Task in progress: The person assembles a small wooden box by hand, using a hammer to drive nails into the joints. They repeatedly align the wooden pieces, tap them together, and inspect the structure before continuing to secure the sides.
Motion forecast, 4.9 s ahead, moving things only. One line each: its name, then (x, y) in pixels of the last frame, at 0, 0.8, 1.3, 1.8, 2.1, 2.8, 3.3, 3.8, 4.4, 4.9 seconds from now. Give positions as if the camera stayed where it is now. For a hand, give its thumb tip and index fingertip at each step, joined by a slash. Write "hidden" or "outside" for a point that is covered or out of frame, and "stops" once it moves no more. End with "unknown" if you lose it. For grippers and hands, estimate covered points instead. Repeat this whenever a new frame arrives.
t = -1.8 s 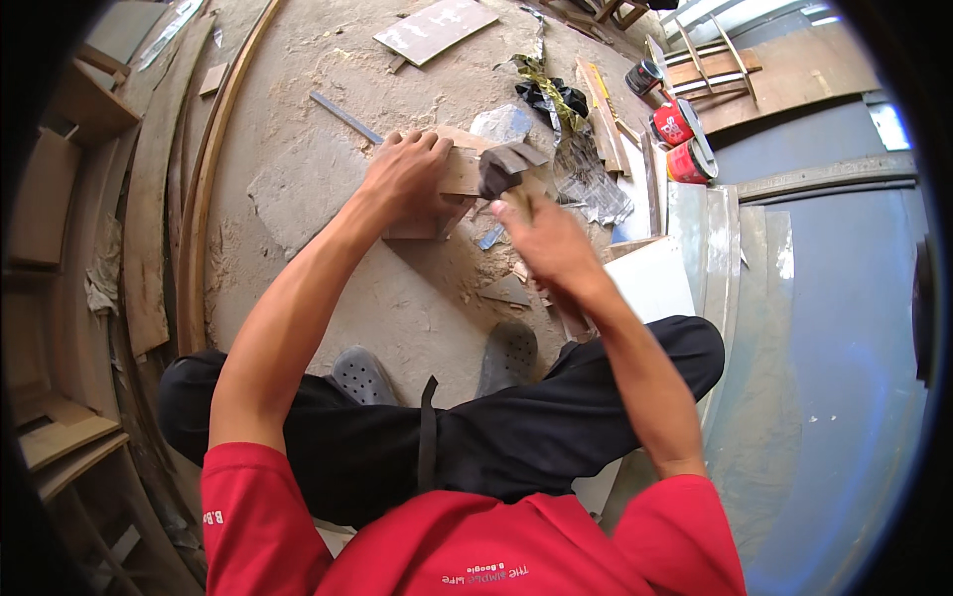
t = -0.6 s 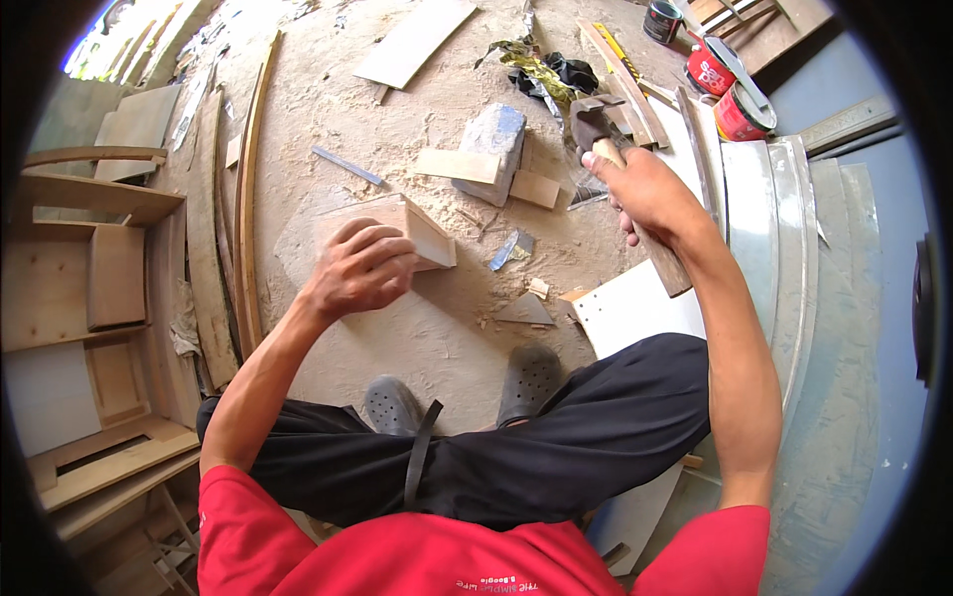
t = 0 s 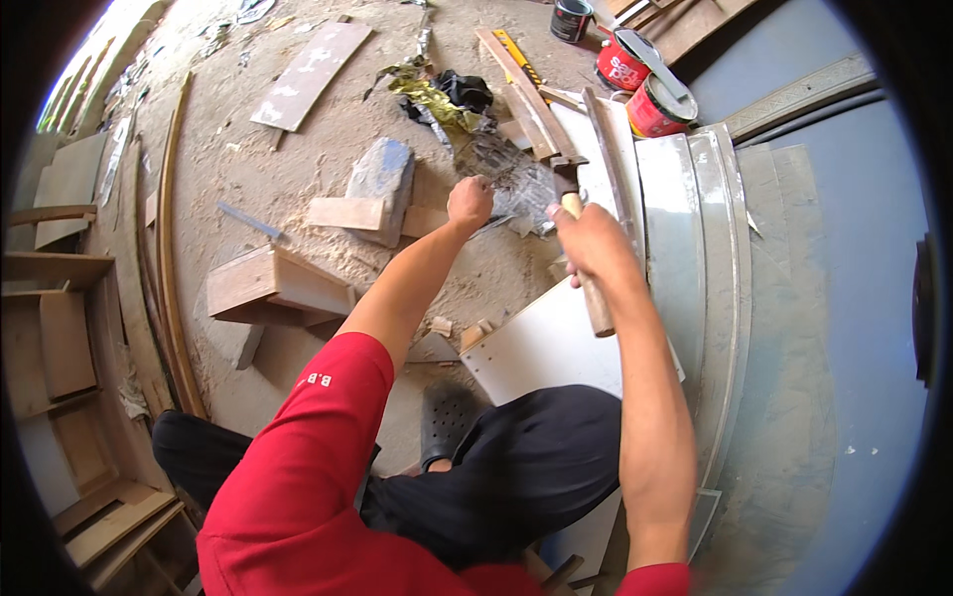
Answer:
claw hammer with wooden handle: (578, 231) (562, 216) (560, 216) (563, 218) (561, 220) (549, 213) (442, 169) (356, 248) (364, 249) (363, 256)
small wooden box: (277, 289) (277, 289) (277, 289) (277, 289) (277, 289) (295, 223) (250, 261) (229, 334) (202, 369) (239, 328)
left hand: (492, 189)/(489, 186) (495, 190)/(496, 191) (503, 184)/(503, 183) (509, 186)/(512, 183) (496, 180)/(500, 176) (302, 201)/(306, 198) (280, 240)/(279, 233) (300, 324)/(290, 312) (233, 328)/(239, 323) (232, 330)/(237, 325)
right hand: (549, 206)/(571, 241) (535, 210)/(567, 229) (532, 210)/(563, 228) (536, 213)/(568, 229) (534, 216)/(564, 232) (519, 213)/(557, 219) (408, 177)/(455, 190) (321, 257)/(350, 267) (334, 269)/(355, 266) (334, 271)/(358, 267)

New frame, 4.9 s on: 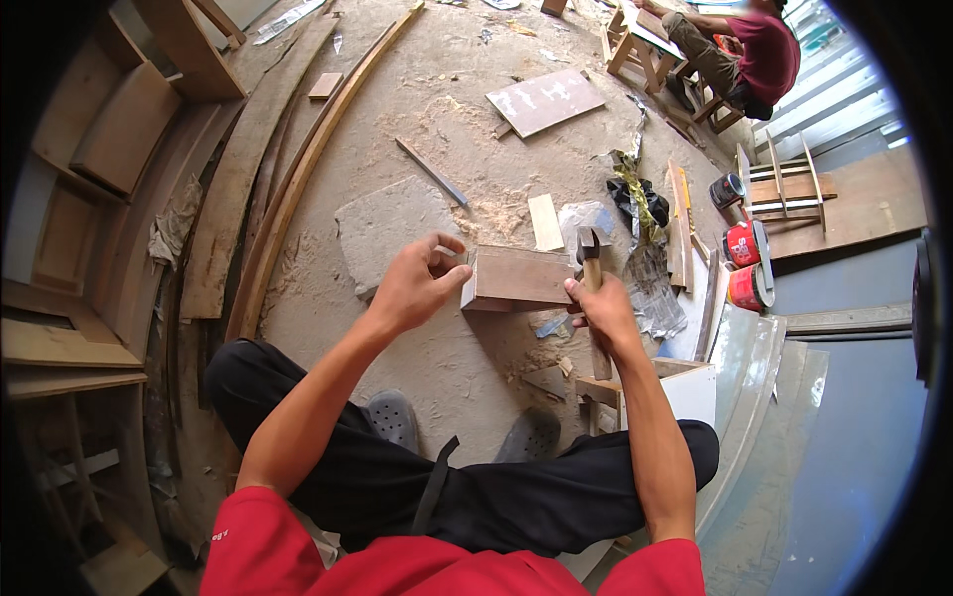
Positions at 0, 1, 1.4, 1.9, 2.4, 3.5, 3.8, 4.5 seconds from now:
claw hammer with wooden handle: (594, 286) (591, 286) (591, 287) (592, 283) (593, 282) (528, 269) (530, 264) (542, 268)
small wooden box: (518, 279) (523, 276) (522, 276) (519, 274) (520, 274) (493, 275) stops
small metal nail: (468, 256) (481, 246) (483, 247) (483, 242) (485, 241) (487, 240) (488, 240) (482, 234)
left hand: (466, 269)/(462, 266) (480, 252)/(478, 245) (481, 254)/(478, 246) (480, 249)/(478, 239) (481, 247)/(480, 237) (482, 246)/(484, 235) (483, 247)/(485, 235) (476, 239)/(479, 233)
right hand: (566, 282)/(576, 290) (566, 284)/(576, 295) (565, 283)/(576, 292) (565, 277)/(577, 286) (567, 276)/(576, 286) (504, 275)/(516, 271) (506, 269)/(516, 266) (520, 266)/(535, 264)

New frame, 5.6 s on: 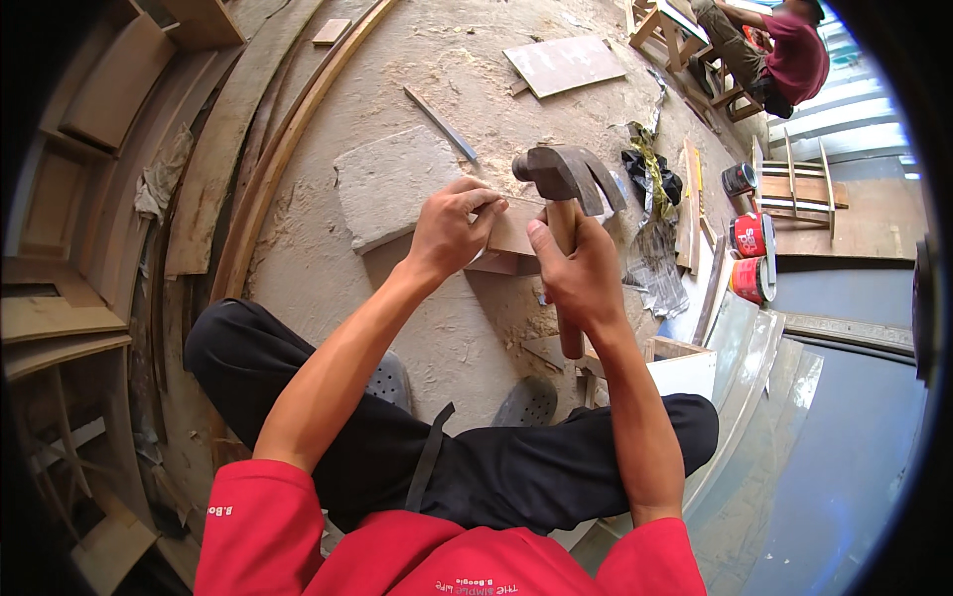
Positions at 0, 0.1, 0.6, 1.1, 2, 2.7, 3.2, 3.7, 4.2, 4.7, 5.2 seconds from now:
claw hammer with wooden handle: (563, 231) (547, 235) (561, 234) (576, 218) (576, 215) (578, 216) (542, 235) (559, 220) (544, 235) (541, 230) (645, 228)
left hand: (500, 205)/(499, 197) (500, 206)/(499, 198) (507, 236)/(497, 188) (503, 255)/(488, 182) (494, 261)/(496, 189) (493, 260)/(498, 189) (494, 258)/(499, 188) (492, 257)/(496, 187) stops
right hand: (532, 227)/(541, 226) (525, 232)/(534, 231) (535, 233)/(540, 229) (547, 215)/(548, 214) (542, 226)/(544, 219) (542, 226)/(543, 217) (528, 244)/(532, 235) (537, 227)/(541, 219) (528, 235)/(535, 226) (526, 238)/(529, 225) (635, 244)/(633, 236)

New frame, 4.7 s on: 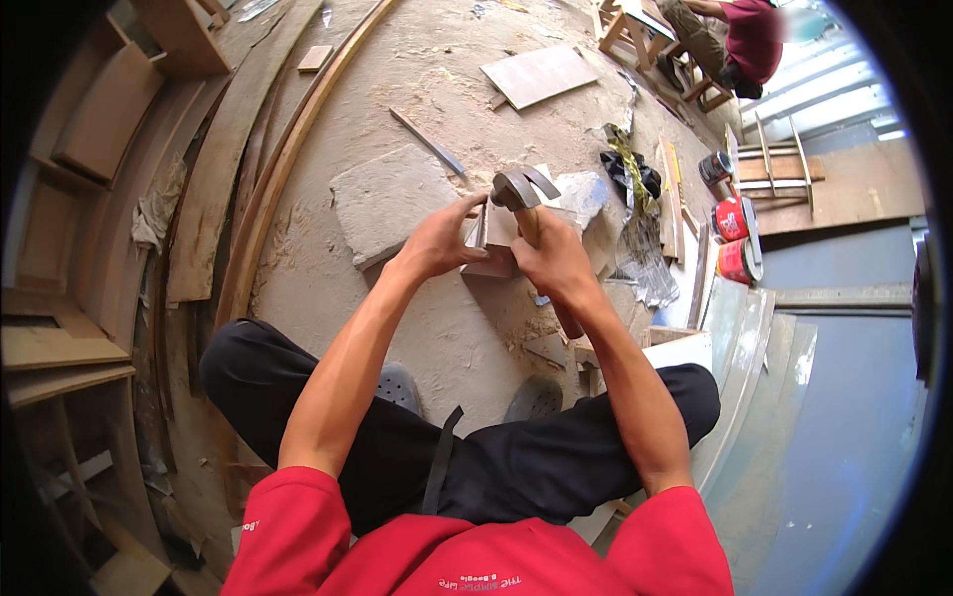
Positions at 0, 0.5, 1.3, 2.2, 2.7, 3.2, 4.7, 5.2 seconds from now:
claw hammer with wooden handle: (532, 231) (627, 219) (681, 249) (683, 289) (681, 288) (683, 291) (637, 216) (590, 254)
small metal nail: hidden hidden hidden hidden hidden hidden (481, 198) (492, 217)
left hand: (489, 256)/(483, 192) (484, 258)/(481, 196) (576, 232)/(575, 217) (626, 264)/(624, 258) (624, 265)/(621, 263) (630, 254)/(627, 246) (482, 209)/(477, 205) (488, 221)/(487, 216)
right hand: (519, 239)/(520, 227) (620, 234)/(617, 228) (679, 255)/(675, 266) (680, 297)/(675, 301) (677, 299)/(672, 301) (679, 300)/(674, 304) (620, 224)/(633, 219) (565, 250)/(574, 251)

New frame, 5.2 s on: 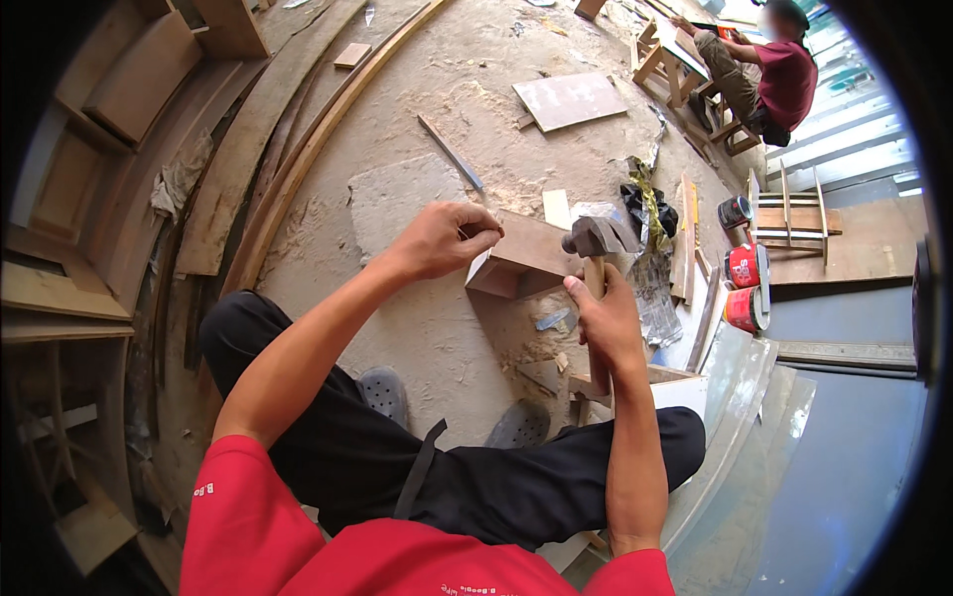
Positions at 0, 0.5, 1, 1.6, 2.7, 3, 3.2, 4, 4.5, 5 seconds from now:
claw hammer with wooden handle: (594, 283) (560, 262) (560, 262) (560, 259) (536, 288) (540, 283) (556, 278) (544, 283) stops
left hand: (496, 237)/(496, 232) (495, 244)/(496, 239) (493, 242)/(495, 235) (492, 242)/(495, 236) (492, 249)/(496, 240) (493, 250)/(496, 241) (494, 249)/(498, 241) (495, 258)/(499, 248) (499, 268)/(505, 209) (488, 267)/(506, 202)
right hand: (569, 276)/(579, 278) (536, 257)/(553, 252) (535, 255)/(552, 251) (537, 251)/(554, 238) (518, 280)/(528, 271) (521, 280)/(531, 275) (531, 276)/(541, 270) (517, 283)/(527, 276) (521, 283)/(532, 277) (525, 281)/(535, 276)

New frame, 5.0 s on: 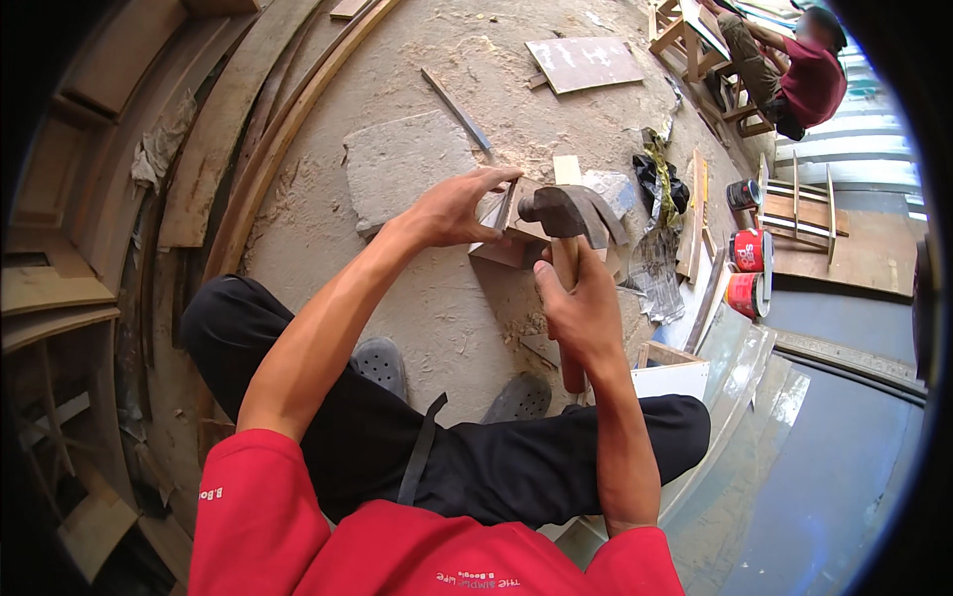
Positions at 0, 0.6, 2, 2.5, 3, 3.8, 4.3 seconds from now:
claw hammer with wooden handle: (566, 268) (589, 272) (574, 265) (572, 275) (564, 269) (583, 257) (686, 289)
small wooden box: (520, 226) (527, 225) (523, 230) (527, 230) (524, 233) (533, 232) (554, 236)
left hand: (498, 240)/(522, 170) (495, 241)/(519, 173) (498, 238)/(521, 173) (501, 240)/(522, 176) (503, 239)/(525, 177) (504, 243)/(525, 176) (498, 234)/(515, 216)
right hand: (544, 263)/(554, 256) (553, 263)/(561, 244) (552, 262)/(559, 253) (546, 273)/(557, 229) (546, 273)/(555, 267) (573, 269)/(578, 250) (678, 302)/(680, 284)

